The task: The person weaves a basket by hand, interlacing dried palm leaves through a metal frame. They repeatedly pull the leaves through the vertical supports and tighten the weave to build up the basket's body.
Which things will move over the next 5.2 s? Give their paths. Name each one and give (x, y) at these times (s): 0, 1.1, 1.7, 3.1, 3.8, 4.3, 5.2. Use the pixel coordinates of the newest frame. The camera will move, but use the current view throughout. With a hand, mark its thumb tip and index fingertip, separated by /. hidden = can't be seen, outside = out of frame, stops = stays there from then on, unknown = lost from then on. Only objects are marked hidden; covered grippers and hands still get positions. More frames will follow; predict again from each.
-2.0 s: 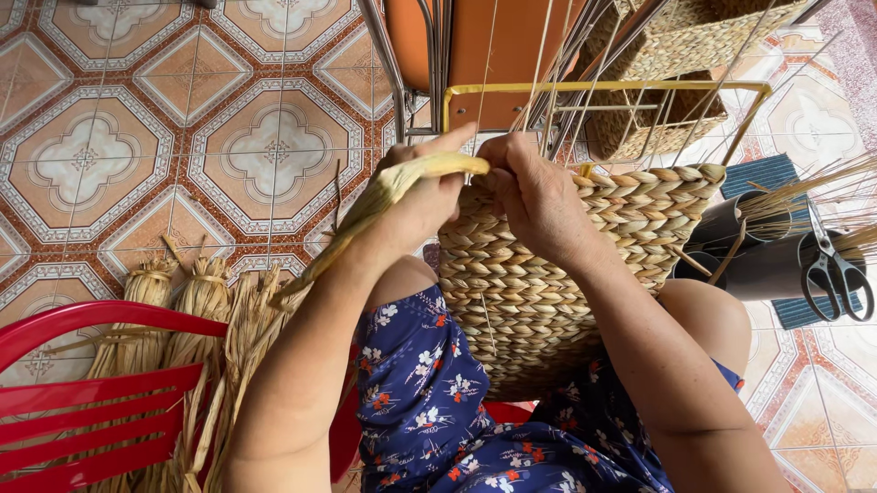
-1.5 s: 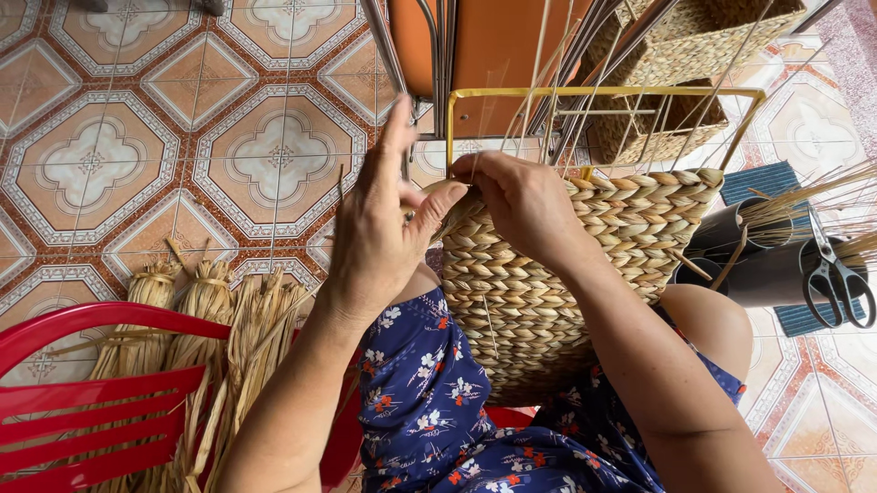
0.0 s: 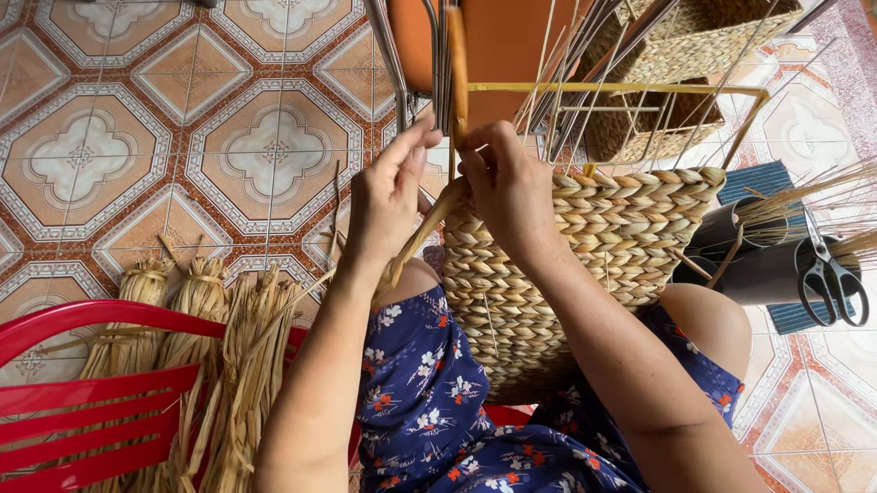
woven basket with yellow metal frame: (565, 253) (552, 254) (560, 253) (549, 243) (544, 248) (553, 253) (546, 250)
long twisted dried leaf strand: (418, 240) (382, 223) (465, 182) (587, 338) (625, 292) (531, 106) (500, 180)
short dried leaf strand: (459, 75) (481, 154) (460, 142) (443, 158) (443, 166) (450, 142) (450, 208)
left hand: (421, 152)/(426, 121) (453, 266)/(412, 224) (439, 159)/(456, 159) (432, 170)/(423, 136) (439, 176)/(446, 161) (450, 169)/(452, 165) (449, 165)/(460, 166)
right hand: (471, 151)/(476, 145) (444, 178)/(450, 169) (500, 160)/(481, 134) (538, 332)/(522, 327) (529, 227)/(508, 204) (475, 193)/(466, 171) (526, 202)/(517, 171)

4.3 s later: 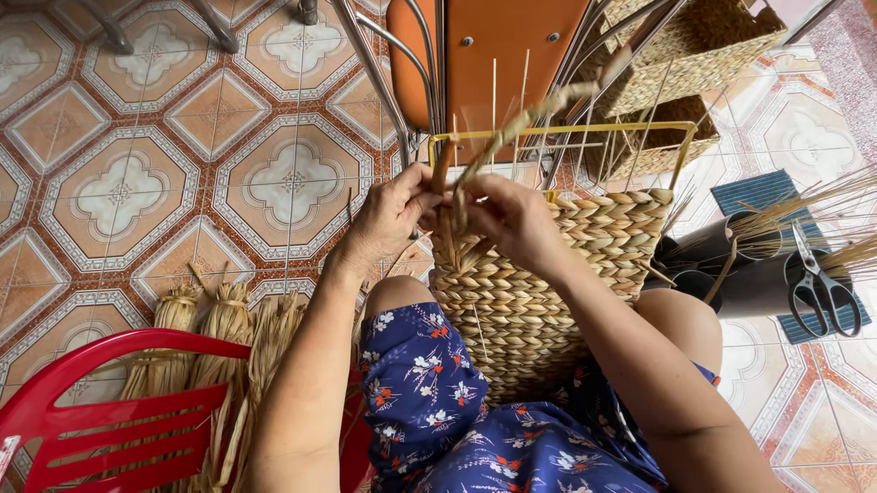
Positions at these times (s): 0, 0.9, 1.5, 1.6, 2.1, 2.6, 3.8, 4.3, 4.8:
woven basket with yellow metal frame: (541, 267) (536, 264) (538, 267) (540, 270) (540, 264) (537, 265) (534, 264) (537, 260) (535, 245)
long twisted dried leaf strand: (514, 130) (491, 200) (568, 227) (506, 237) (632, 302) (678, 280) (519, 257) (527, 260) (553, 262)
short dried leaf strand: (441, 167) (444, 227) (460, 232) (463, 232) (477, 236) (479, 230) (504, 194) (495, 199) (494, 177)
left hand: (441, 193)/(443, 188) (441, 188)/(452, 188) (453, 188)/(450, 178) (449, 184)/(449, 175) (468, 191)/(462, 188) (450, 181)/(453, 179) (482, 189)/(486, 178) (423, 163)/(421, 153) (438, 150)/(434, 152)
right hand: (465, 214)/(456, 193) (514, 220)/(503, 191) (492, 206)/(474, 174) (482, 198)/(476, 175) (547, 199)/(556, 159) (539, 224)/(549, 213) (504, 205)/(518, 182) (523, 207)/(527, 202) (648, 174)/(658, 155)

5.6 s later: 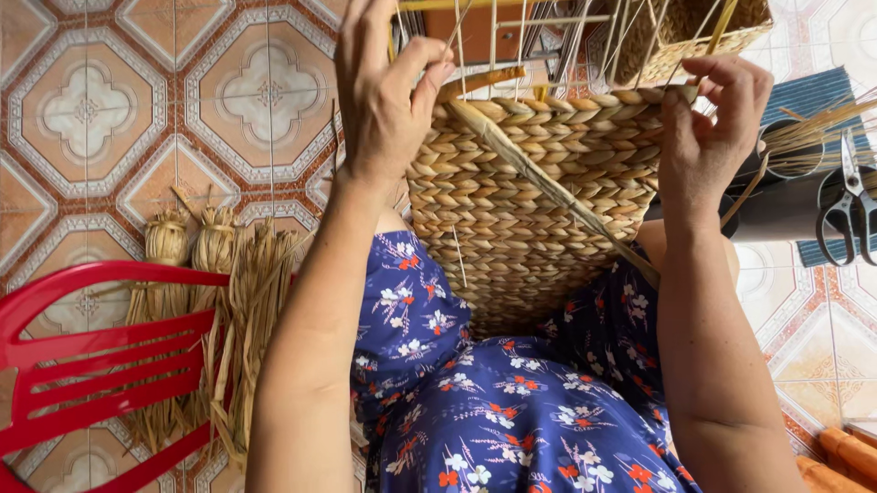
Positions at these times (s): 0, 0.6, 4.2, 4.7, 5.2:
left hand: (444, 67)/(430, 65) outside/(408, 27) unknown
right hand: (680, 86)/(685, 69) (688, 96)/(698, 74) (688, 102)/(692, 93) (507, 96)/(516, 79) (565, 125)/(566, 114)

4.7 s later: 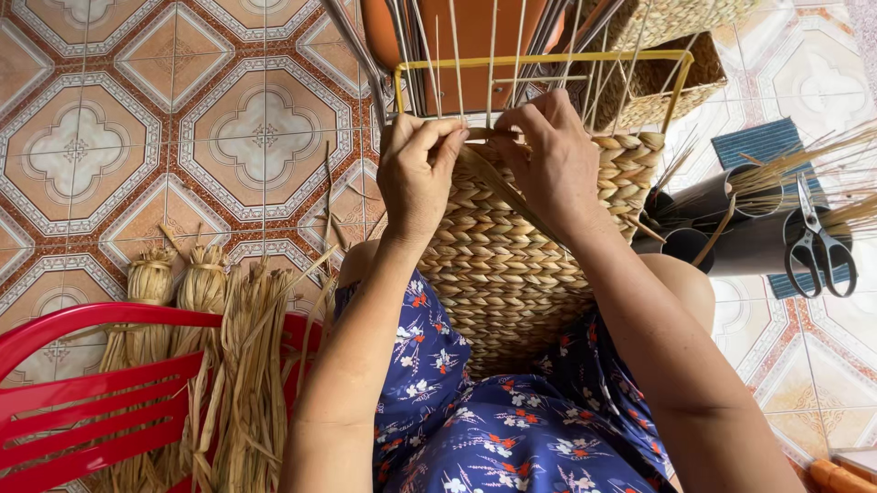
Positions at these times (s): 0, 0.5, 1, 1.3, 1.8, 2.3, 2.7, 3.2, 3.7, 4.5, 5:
woven basket with yellow metal frame: (521, 219) (530, 224) (534, 218) (534, 218) (534, 218) (534, 218) (532, 224) (538, 228) (535, 223) (538, 230) (528, 235)
long twisted dried leaf strand: (514, 199) (514, 199) (514, 199) (514, 199) (514, 199) (514, 199) (514, 199) (514, 199) (492, 160) (628, 60) (567, 133)
short dried leaf strand: (480, 134) (487, 136) (495, 137) (495, 137) (495, 137) (495, 137) (496, 140) (485, 143) hidden hidden hidden
flat pale dried leaf strand: hidden hidden (274, 310) (263, 316) (307, 279) (636, 237) (721, 197) (634, 195) (631, 188) (651, 213) (579, 221)
left hand: (463, 134)/(456, 127) (380, 169)/(374, 151) (284, 317)/(277, 314) (271, 334)/(268, 329) (298, 302)/(302, 287) (444, 182)/(447, 163) (472, 147)/(468, 137) (470, 164)/(464, 157) (479, 136)/(467, 128) (489, 141)/(486, 136) (508, 155)/(514, 145)
right hand: (501, 140)/(509, 125) (554, 166)/(554, 156) (665, 239)/(663, 249) (618, 243)/(620, 240) (521, 277)/(515, 251) (860, 207)/(853, 191) (689, 200)/(689, 176) (497, 154)/(495, 126) (505, 184)/(520, 170) (522, 127)/(522, 112) (568, 163)/(579, 143)

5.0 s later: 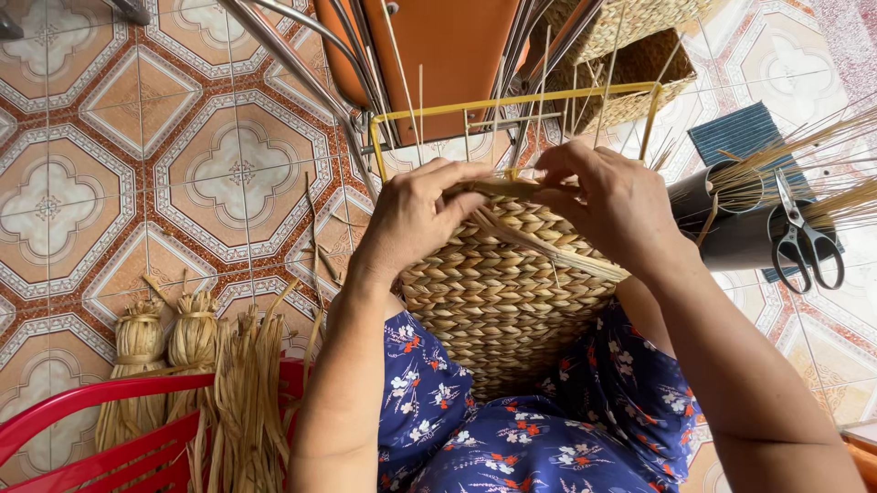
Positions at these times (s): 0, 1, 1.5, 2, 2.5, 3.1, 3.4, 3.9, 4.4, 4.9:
long twisted dried leaf strand: (528, 189) (657, 201) (521, 202) (522, 214) (535, 227) (512, 225) (622, 193) (608, 258) (577, 233) (536, 245)
flat pale dried leaf strand: (555, 253) (633, 200) (558, 184) (577, 203) (545, 186) (585, 196) (604, 206) (551, 214) (537, 213) (527, 248)
left hand: (479, 194)/(483, 183) (481, 193)/(484, 177) (465, 174)/(458, 176) (471, 175)/(468, 172) (497, 189)/(507, 177) (486, 176)/(479, 171) (494, 200)/(490, 176) (493, 219)/(499, 206) (495, 221)/(500, 209) (498, 226)/(504, 214)
right hand: (538, 196)/(548, 175) (497, 201)/(508, 184) (532, 216)/(522, 189) (531, 154)/(527, 156) (531, 190)/(549, 170) (526, 242)/(534, 224) (704, 194)/(697, 178) (594, 216)/(589, 199) (533, 185)/(530, 165) (515, 201)/(507, 184)

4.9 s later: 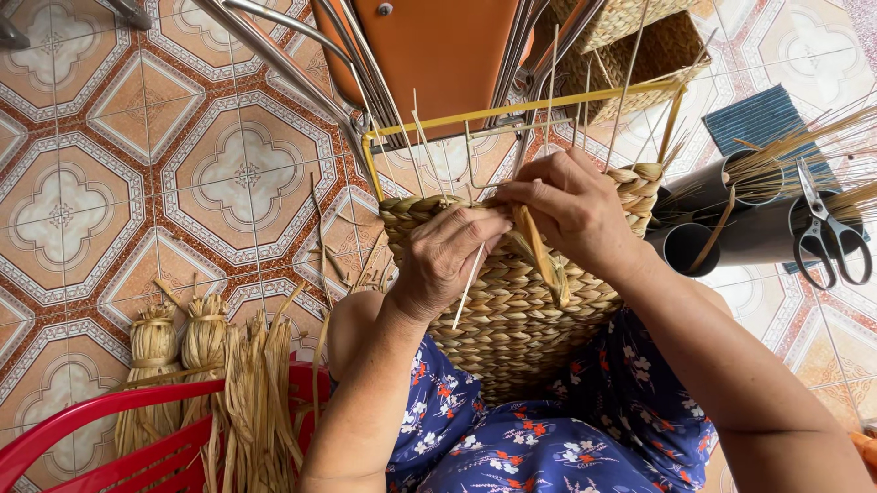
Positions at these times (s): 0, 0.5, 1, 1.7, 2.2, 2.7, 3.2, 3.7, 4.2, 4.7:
woven basket with yellow metal frame: (518, 260) (539, 288) (531, 291) (542, 274) (529, 279) (520, 281) (516, 290) (519, 289) (522, 303) (510, 295)
long twisted dried leaf strand: (537, 249) (556, 282) (564, 247) (502, 187) (514, 190) (530, 197) (589, 208) (579, 200) (477, 192) (742, 325)
flat pale dried leaf strand: (528, 253) (580, 325) (620, 274) (611, 263) (598, 267) (605, 272) (605, 272) (605, 272) (605, 272) hidden
left hand: (497, 232)/(502, 221) (516, 278)/(533, 270) (499, 255)/(509, 236) (489, 278)/(495, 260) (504, 246)/(495, 239) (488, 252)/(487, 238) (557, 219)/(573, 206) (553, 224)/(556, 215) (445, 231)/(458, 217) (639, 293)/(673, 249)
right hand: (514, 204)/(505, 188) (546, 240)/(541, 219) (827, 55)/(817, 61) (515, 136)/(517, 136) (547, 186)/(517, 172) (570, 190)/(557, 188) (590, 193)/(569, 196) (616, 151)/(601, 143) (714, 223)/(685, 227) (585, 265)/(588, 234)

